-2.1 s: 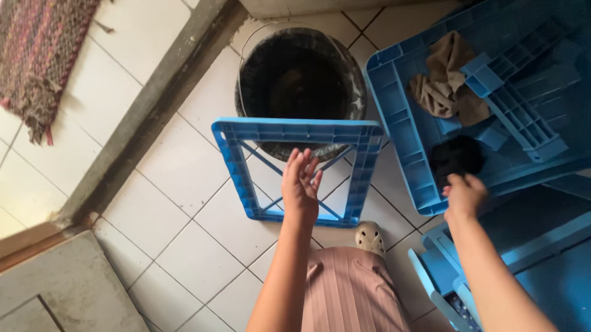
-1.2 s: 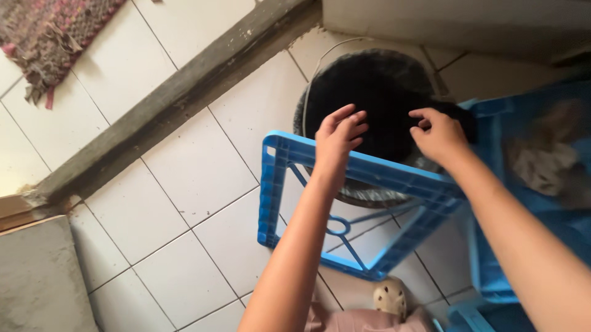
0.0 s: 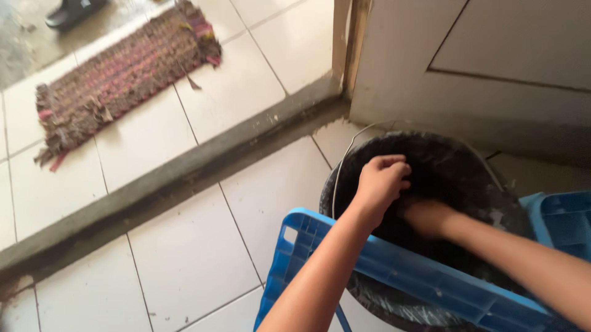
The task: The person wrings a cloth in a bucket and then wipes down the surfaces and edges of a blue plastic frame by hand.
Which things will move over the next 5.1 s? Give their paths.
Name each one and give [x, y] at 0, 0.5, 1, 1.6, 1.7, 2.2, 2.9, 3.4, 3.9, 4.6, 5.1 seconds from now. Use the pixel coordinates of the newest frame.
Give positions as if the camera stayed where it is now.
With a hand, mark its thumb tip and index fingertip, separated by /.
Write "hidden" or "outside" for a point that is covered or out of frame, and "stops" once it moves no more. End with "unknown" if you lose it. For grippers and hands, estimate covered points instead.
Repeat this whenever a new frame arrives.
black cloth: hidden [472, 186] [514, 197] [491, 192] [493, 187] [480, 184] [492, 179] [502, 174] [486, 192] [520, 190] [523, 182]
left hand: [406, 168]/[406, 160] [438, 171]/[450, 185] [474, 168]/[491, 195] [488, 201]/[473, 194] [494, 189]/[481, 189] [473, 162]/[439, 151] [533, 181]/[468, 142] [521, 188]/[471, 169] [487, 178]/[473, 165] [482, 199]/[480, 181] [464, 213]/[455, 209]
right hand: [413, 220]/[401, 216] [501, 204]/[497, 184] [567, 179]/[561, 184] [523, 186]/[464, 177] [551, 166]/[472, 174] [504, 183]/[487, 167] [512, 161]/[459, 147] [465, 160]/[471, 185] [485, 161]/[473, 173] [505, 165]/[498, 169] [499, 160]/[514, 190]

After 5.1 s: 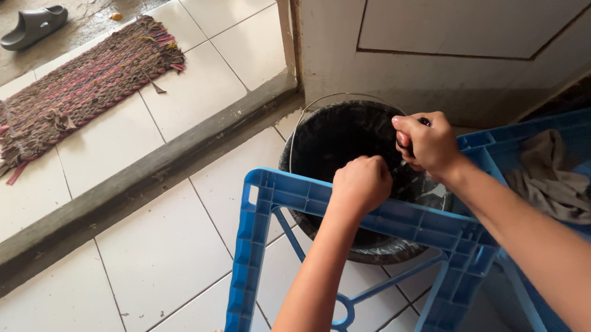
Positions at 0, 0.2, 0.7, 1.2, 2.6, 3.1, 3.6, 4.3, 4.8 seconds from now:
blue plastic frame: [338, 311] [338, 319] [331, 302] [330, 254] hidden hidden outside outside outside
black cloth: [417, 134] [423, 131] [396, 157] [410, 214] hidden hidden hidden outside outside
left hand: [384, 173]/[380, 173] [400, 191]/[377, 194] [374, 222]/[375, 214] [344, 230]/[347, 213] unknown
right hand: [398, 119]/[412, 142] [398, 123]/[409, 143] [383, 170]/[377, 150] [406, 269]/[366, 209] unknown

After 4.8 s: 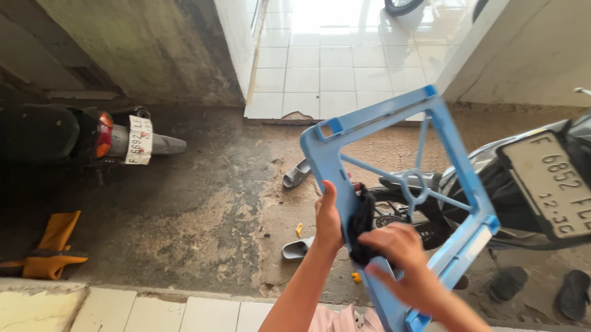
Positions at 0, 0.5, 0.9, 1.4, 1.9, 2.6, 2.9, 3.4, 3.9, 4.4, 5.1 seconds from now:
blue plastic frame: [415, 187] [403, 195] [348, 183] [342, 194] [355, 202] [390, 196] [376, 196] [386, 166] [380, 144] [355, 156] [345, 161]
black cloth: [364, 226] [336, 189] [331, 192] [361, 150] [406, 139] [354, 211] [370, 165] [343, 182] [369, 239] [390, 259] [398, 261]
left hand: [322, 182]/[348, 175] [312, 174]/[340, 177] [308, 143]/[327, 159] [343, 160]/[350, 166] [367, 196]/[371, 184] [341, 192]/[363, 167] [348, 189]/[366, 164] [335, 164]/[354, 123] [338, 148]/[345, 109] [337, 138]/[333, 106] [330, 134]/[315, 100]
right hand: [373, 263]/[370, 238] [347, 199]/[333, 185] [337, 222]/[327, 213] [368, 145]/[372, 143] [412, 128]/[419, 126] [359, 214]/[364, 210] [370, 175]/[375, 166] [353, 196]/[350, 182] [384, 251]/[373, 241] [406, 290]/[394, 277] [421, 273]/[405, 258]

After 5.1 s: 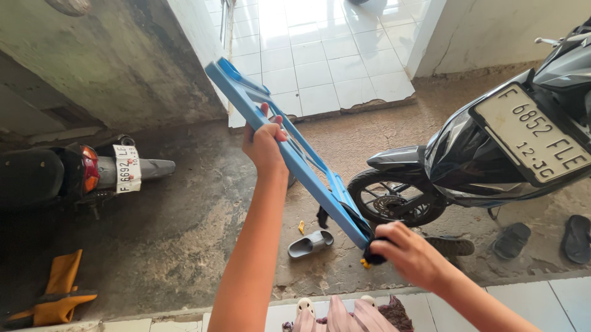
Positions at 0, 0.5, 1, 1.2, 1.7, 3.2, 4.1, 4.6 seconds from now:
blue plastic frame: [300, 159] [328, 159] [345, 180] [340, 197] [341, 221] [321, 208] [307, 201] [318, 202]
black cloth: [369, 247] [349, 196] [357, 185] [343, 203] [358, 267] [310, 293] [323, 275] [333, 257]
left hand: [278, 135]/[260, 104] [294, 136]/[285, 107] [351, 175]/[355, 176] [339, 203]/[346, 196] [316, 269]/[332, 237] [302, 255]/[319, 225] [311, 236]/[315, 212] [305, 237]/[319, 214]
right hand: [394, 255]/[375, 243] [350, 191]/[343, 182] [348, 180]/[349, 181] [345, 209]/[347, 199] [373, 273]/[364, 262] [321, 305]/[305, 297] [330, 306]/[316, 298] [336, 273]/[326, 253]

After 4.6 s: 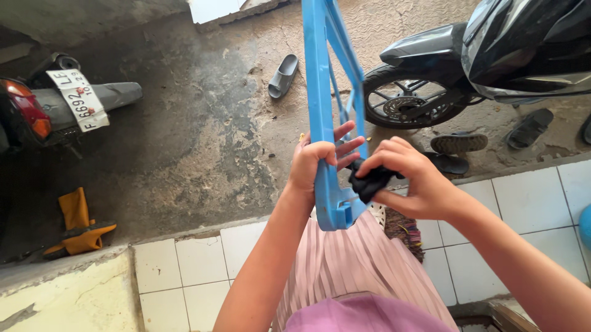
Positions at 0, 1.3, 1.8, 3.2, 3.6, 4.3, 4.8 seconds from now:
blue plastic frame: [342, 113] [347, 126] [349, 122] [341, 111] [361, 100] [380, 87] [387, 100]
black cloth: [369, 181] [363, 193] [360, 177] [375, 186] [375, 190] [366, 199] [367, 203]
left hand: [329, 157]/[342, 127] [340, 137]/[360, 118] [344, 137]/[356, 127] [344, 128]/[356, 118] [343, 137]/[362, 107] [348, 161]/[366, 99] [349, 165]/[369, 108]
right hand: [374, 197]/[362, 177] [366, 204]/[349, 192] [370, 223]/[354, 209] [380, 240]/[367, 228] [389, 191]/[371, 183] [380, 215]/[353, 209] [379, 221]/[357, 217]

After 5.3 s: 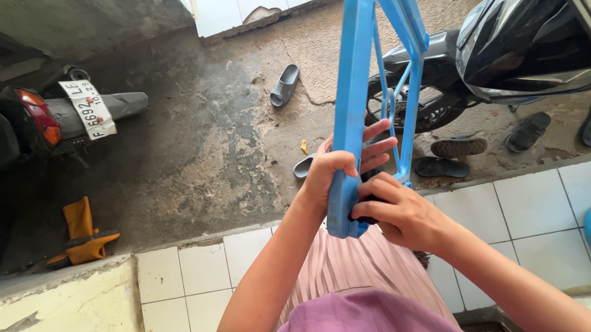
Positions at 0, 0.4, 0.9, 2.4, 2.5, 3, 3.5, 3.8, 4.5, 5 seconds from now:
blue plastic frame: [387, 105] [391, 107] [399, 90] [403, 106] [404, 108] [391, 101] [374, 93] [349, 88] [299, 79] [289, 96]
black cloth: [368, 207] [371, 197] [371, 186] [379, 173] [379, 173] [373, 168] [361, 163] [335, 155] [309, 149] [426, 54]
left hand: [349, 169]/[368, 113] [354, 171]/[378, 119] [327, 179]/[348, 109] [328, 187]/[351, 121] [327, 186]/[349, 121] [314, 191]/[335, 121] [304, 195]/[322, 124] [283, 186]/[299, 118] [232, 192]/[244, 120] [241, 172]/[249, 115]
right hand: [381, 220]/[357, 215] [381, 222]/[359, 219] [382, 209]/[364, 201] [403, 210]/[395, 201] [401, 212]/[392, 203] [402, 204]/[392, 198] [382, 197]/[373, 191] [341, 206]/[334, 203] [344, 176]/[333, 176] outside

